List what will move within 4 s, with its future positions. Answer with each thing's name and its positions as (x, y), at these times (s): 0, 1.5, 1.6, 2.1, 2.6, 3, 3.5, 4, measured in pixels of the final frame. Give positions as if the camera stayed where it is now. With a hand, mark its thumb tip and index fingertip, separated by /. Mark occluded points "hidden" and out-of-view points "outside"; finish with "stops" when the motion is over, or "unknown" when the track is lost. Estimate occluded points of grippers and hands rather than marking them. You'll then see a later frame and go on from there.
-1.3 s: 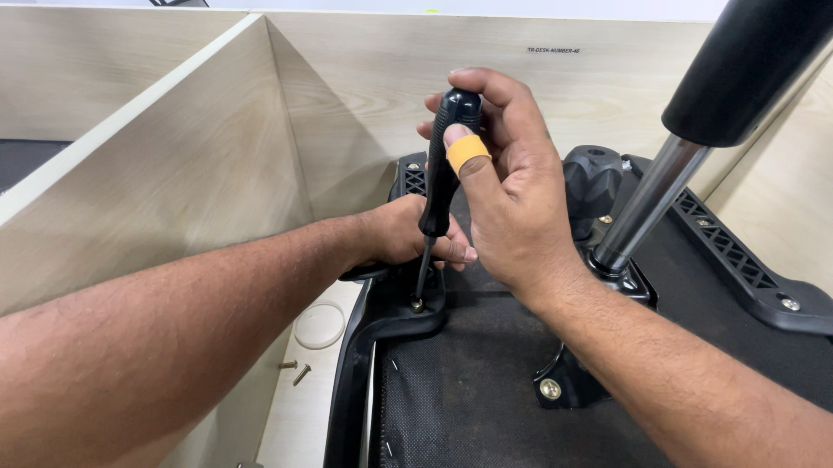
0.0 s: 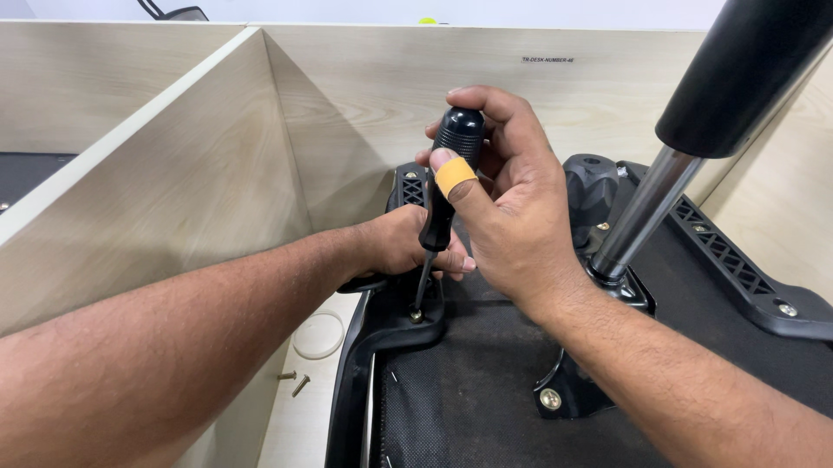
right hand: (442, 160)/(453, 101) (427, 166)/(456, 91) (431, 167)/(457, 96) (443, 151)/(462, 106) (454, 155)/(452, 110) (452, 146)/(456, 99) (448, 153)/(461, 104) (441, 162)/(463, 102)

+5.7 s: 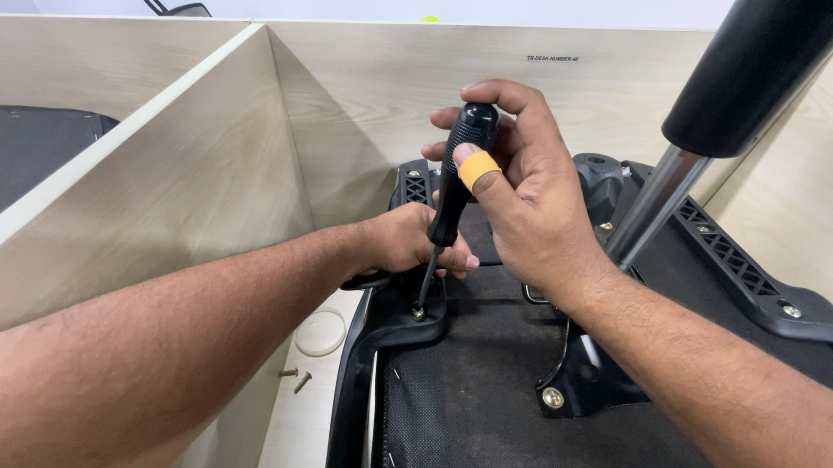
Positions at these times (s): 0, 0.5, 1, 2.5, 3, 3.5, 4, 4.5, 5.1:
right hand: (466, 155)/(468, 93) (456, 154)/(471, 95) (454, 154)/(465, 92) (467, 150)/(462, 89) (451, 161)/(452, 99) (457, 152)/(451, 103) (446, 158)/(453, 108) (447, 154)/(446, 97) (462, 148)/(458, 93)

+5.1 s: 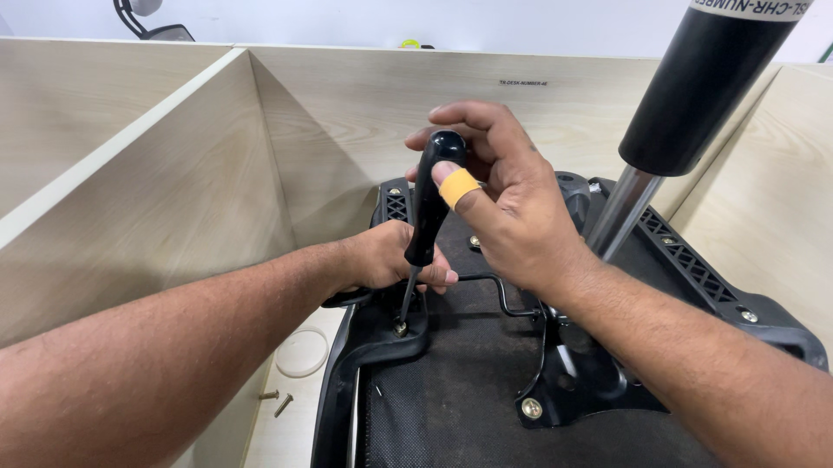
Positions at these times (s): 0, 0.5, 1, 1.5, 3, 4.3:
left hand: (457, 277)/(441, 282) (455, 280)/(440, 283) (455, 281)/(436, 285) (456, 278)/(436, 283) (447, 284)/(437, 278) (442, 289)/(422, 290)
right hand: (437, 171)/(433, 121) (460, 164)/(442, 129) (451, 156)/(438, 127) (451, 160)/(432, 129) (434, 181)/(433, 132) (450, 173)/(438, 131)

